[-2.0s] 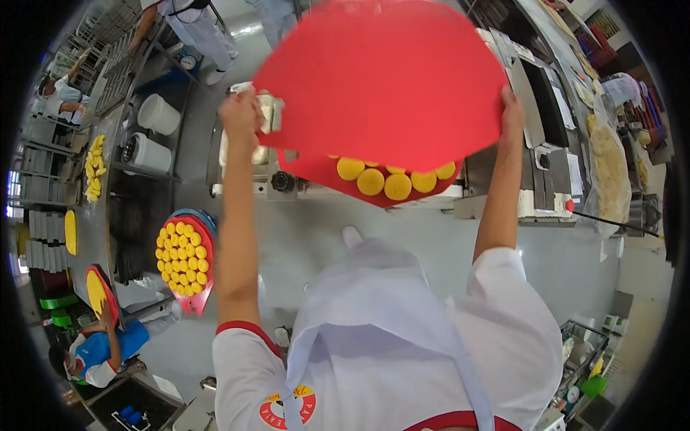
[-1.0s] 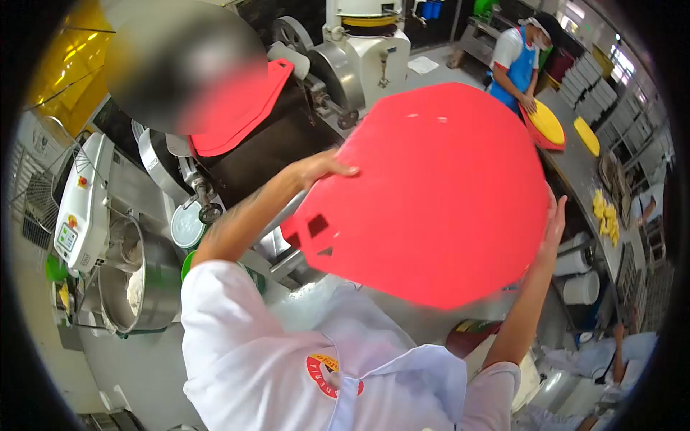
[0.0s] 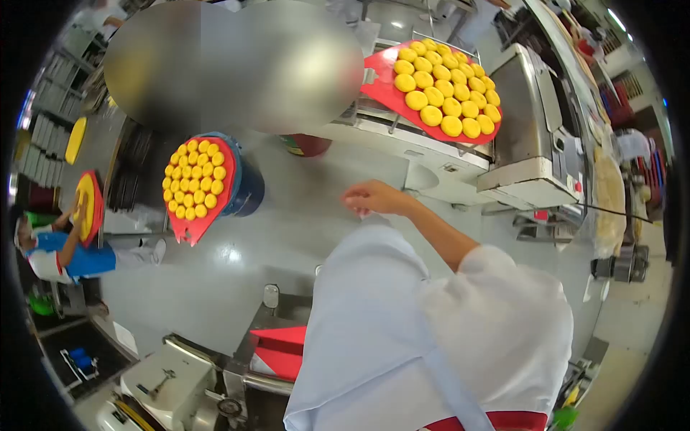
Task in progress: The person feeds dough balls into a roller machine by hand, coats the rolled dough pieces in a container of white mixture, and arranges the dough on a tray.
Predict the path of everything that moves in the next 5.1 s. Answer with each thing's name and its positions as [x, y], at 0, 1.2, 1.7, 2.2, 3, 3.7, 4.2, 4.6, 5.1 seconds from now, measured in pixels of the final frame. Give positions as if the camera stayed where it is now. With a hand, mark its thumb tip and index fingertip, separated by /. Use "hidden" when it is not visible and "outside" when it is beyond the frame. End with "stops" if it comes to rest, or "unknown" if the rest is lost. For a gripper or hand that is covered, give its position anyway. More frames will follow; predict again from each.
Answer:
yellow dough ball: hidden [466, 57] [528, 64] [599, 82] hidden hidden hidden hidden hidden
yellow dough ball: hidden [431, 88] [436, 35] [467, 25] [585, 105] hidden hidden hidden hidden
yellow dough ball: hidden hidden hidden [489, 102] [507, 101] [606, 142] [584, 91] hidden hidden
yellow dough ball: hidden hidden hidden hidden [526, 66] [475, 60] [532, 72] [583, 114] hidden
yellow dough ball: hidden hidden hidden hidden hidden hidden [527, 70] [558, 81] [568, 93]
left hand: [177, 378]/[168, 379] [432, 85]/[425, 77] [444, 30]/[438, 31] [476, 28]/[468, 22] [528, 84]/[527, 88] [491, 63]/[485, 62] [538, 74]/[532, 68] [558, 69]/[560, 75] [498, 54]/[488, 52]
right hand: [345, 201]/[342, 202] [465, 58]/[473, 55] [535, 62]/[533, 62] [596, 78]/[601, 82] [588, 109]/[595, 109] [609, 135]/[611, 140] [575, 92]/[581, 91] [591, 117]/[600, 117] [581, 99]/[583, 99]

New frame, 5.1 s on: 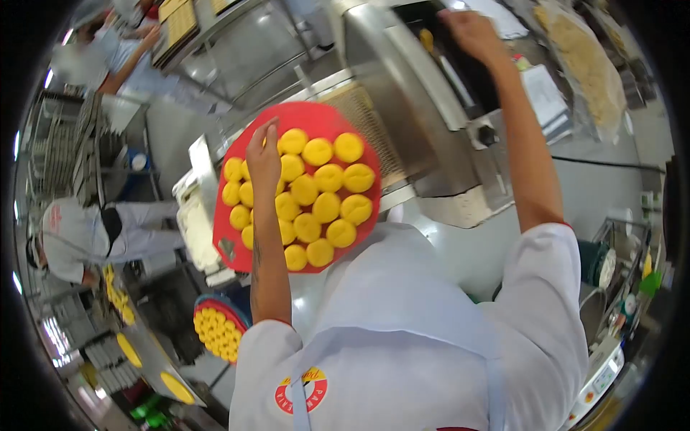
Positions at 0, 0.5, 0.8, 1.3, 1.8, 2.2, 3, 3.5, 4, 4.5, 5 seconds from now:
yellow dough ball: [348, 147] [343, 149] [338, 136] [483, 30] [528, 15] [500, 36] hidden hidden hidden hidden hidden
yellow dough ball: [317, 152] [317, 152] [317, 152] outside [476, 63] hidden hidden hidden hidden hidden hidden
yellow dough ball: hidden [226, 147] [225, 164] [228, 165] [292, 182] [312, 192] [421, 117] [482, 62] hidden hidden hidden
yellow dough ball: hidden hidden hidden [221, 136] [293, 138] [315, 146] [452, 33] hidden hidden hidden hidden
yellow dough ball: [359, 178] [359, 178] [359, 178] [359, 178] [359, 178] [359, 178] [360, 181] [360, 182] [470, 27] hidden hidden
yellow dough ball: hidden hidden hidden hidden hidden hidden hidden [358, 211] [358, 211] [317, 182] [228, 193]
left hand: [275, 128]/[271, 121] [208, 143]/[218, 135] [236, 143]/[230, 135] [225, 137]/[223, 133] [272, 139]/[283, 138] [297, 146]/[301, 141] [392, 93]/[384, 69] [367, 190]/[361, 170] [337, 130]/[311, 104] [323, 183]/[320, 164] [232, 192]/[218, 187]
right hand: [454, 31]/[459, 21] [334, 153]/[343, 134] [314, 140]/[323, 111] [450, 1]/outside [534, 7]/outside [500, 37]/[506, 22] [413, 125]/[409, 88] [481, 51]/[491, 38] [464, 18]/outside [327, 107]/[330, 101] [236, 161]/[242, 146]

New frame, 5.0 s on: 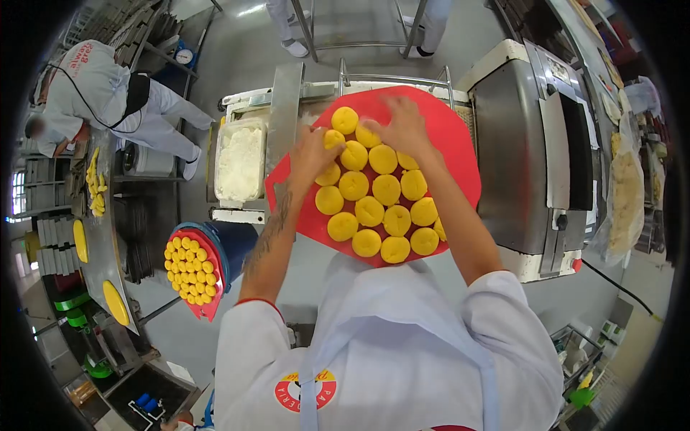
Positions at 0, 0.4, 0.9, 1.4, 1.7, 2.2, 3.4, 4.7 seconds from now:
yellow dough ball: [332, 140] [330, 150] [345, 162] [567, 213] [540, 201] [595, 132] hidden hidden
yellow dough ball: [369, 134] [362, 136] [631, 172] [610, 170] hidden hidden hidden hidden
yellow dough ball: hidden hidden [342, 132] [587, 192] [589, 190] hidden hidden hidden
yellow dough ball: [344, 121] [344, 121] [344, 121] [344, 121] [344, 121] hidden [443, 140] hidden
yellow dough ball: hidden hidden hidden hidden hidden [396, 156] [587, 132] hidden
yellow dough ball: hidden hidden hidden hidden hidden [376, 164] [435, 103] hidden
yellow dough ball: hidden hidden hidden hidden hidden hidden [425, 184] [348, 165]
left hand: [337, 141]/[319, 127] [340, 156]/[321, 142] [345, 124]/[351, 115] [582, 164]/[571, 161] [539, 164]/[545, 181] [381, 113]/[354, 92] [456, 106]/[440, 92] [341, 155]/[323, 137]
right hand: [372, 115]/[386, 105] [360, 142]/[371, 123] [632, 172]/[637, 167] [601, 187]/[601, 177] [610, 187]/[611, 182] [589, 129]/[591, 124] [602, 128]/[614, 124] [574, 173]/[573, 158]

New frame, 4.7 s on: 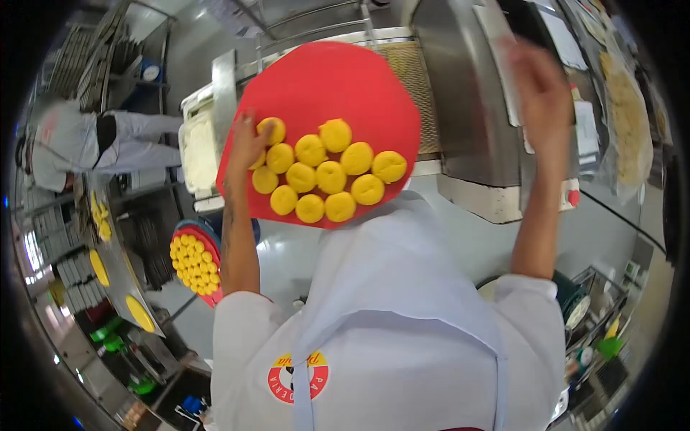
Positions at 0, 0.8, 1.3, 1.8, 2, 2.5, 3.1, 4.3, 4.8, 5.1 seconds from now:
yellow dough ball: [335, 135] [331, 119] [543, 34] hidden hidden hidden hidden hidden hidden hidden
yellow dough ball: [272, 130] [301, 126] [343, 121] [444, 113] [477, 119] [537, 36] hidden hidden hidden hidden
yellow dough ball: hidden [261, 145] [329, 66] [553, 92] [564, 97] hidden hidden hidden hidden hidden
yellow dough ball: [388, 166] [388, 166] [388, 166] [388, 166] [388, 166] [389, 170] [581, 74] hidden hidden hidden
bunch of yellow dough rolls: hidden hidden hidden hidden hidden hidden hidden [201, 149] [220, 145] [194, 152]
left hand: [265, 123]/[247, 112] [269, 157]/[260, 136] [315, 59]/[323, 50] [424, 78]/[439, 84] [476, 106]/[466, 84] [401, 180]/[399, 161] [370, 118]/[350, 74] [211, 144]/[210, 150] [220, 140]/[225, 143] [189, 153]/[193, 151]
right hand: [499, 59]/[497, 42] [328, 134]/[334, 104] [564, 33]/[565, 26] [576, 75]/[583, 69] [494, 135]/[499, 103] [578, 45]/[580, 42] [589, 68]/[593, 58] [196, 167]/[207, 157] [220, 149]/[232, 146] [193, 159]/[203, 153]

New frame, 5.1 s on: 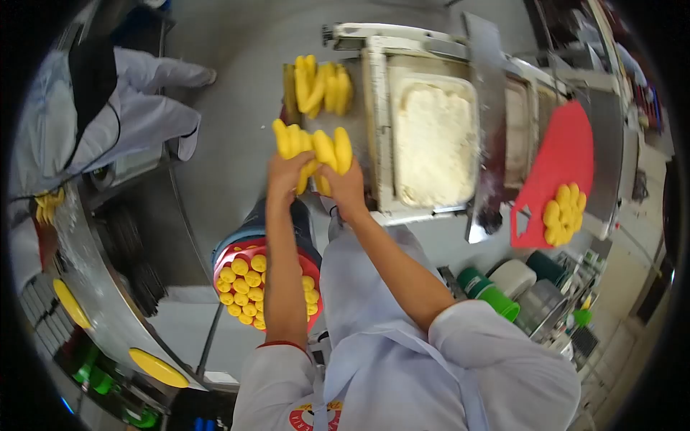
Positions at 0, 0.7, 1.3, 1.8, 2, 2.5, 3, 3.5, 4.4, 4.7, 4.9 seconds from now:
bunch of yellow dough rolls: [313, 149] [413, 139] [425, 123] [427, 125] [299, 175] [79, 245] stops
bunch of yellow dough rolls: [321, 86] [321, 86] [321, 86] [321, 86] [321, 86] [321, 86] [328, 79] [327, 89] [423, 134] [463, 82] [406, 125]
left hand: [313, 151]/[309, 146] [412, 170]/[413, 156] [442, 149]/[441, 141] [445, 206]/[424, 182] [240, 318]/[238, 286] [134, 259]/[139, 247] [318, 85]/[298, 89] [321, 74]/[321, 80] [429, 170]/[434, 150] [480, 122]/[480, 86] [432, 156]/[428, 136]
right hand: [322, 165]/[336, 153] [438, 172]/[440, 155] [477, 173]/[483, 138] [495, 167]/[485, 143] [343, 255]/[326, 210] [179, 280]/[193, 272] [336, 90]/[366, 88] [335, 86]/[344, 86] [442, 179]/[446, 155] [527, 150]/[538, 123] [447, 183]/[444, 164]

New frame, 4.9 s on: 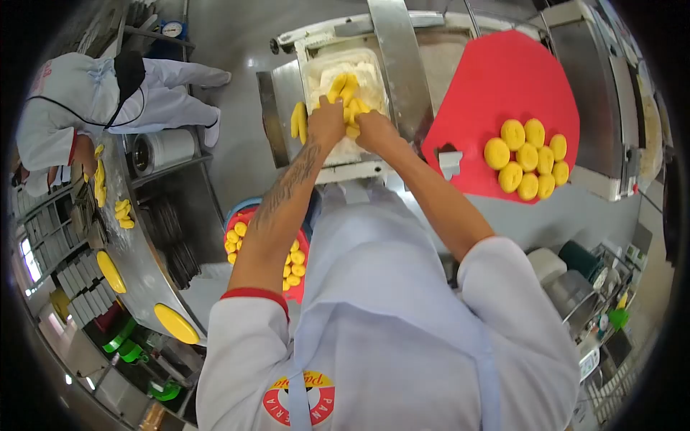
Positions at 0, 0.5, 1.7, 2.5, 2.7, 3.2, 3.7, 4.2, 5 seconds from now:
bunch of yellow dough rolls: [346, 99] [349, 100] [118, 211] [118, 211] [118, 211] [118, 211] [118, 211] hidden hidden
yellow dough roll: [295, 121] [295, 121] [295, 121] [313, 125] [284, 95] [354, 122] [170, 235] hidden hidden
yellow dough roll: [303, 123] [303, 123] [303, 123] [308, 142] [366, 102] [376, 114] [216, 149] hidden hidden
left hand: [340, 115]/[335, 100] [337, 113]/[336, 100] [176, 209]/[181, 201] [275, 124]/[286, 122] [282, 101]/[277, 95] [332, 123]/[328, 124] [147, 260]/[150, 247] [226, 230]/[225, 218] [538, 151]/[528, 136]
right hand: [361, 135]/[358, 120] [366, 121]/[359, 102] [191, 201]/[198, 201] [284, 145]/[296, 119] [345, 96]/[353, 77] [370, 131]/[376, 130] [161, 186]/[166, 184] [261, 245]/[262, 235] [587, 181]/[588, 170]

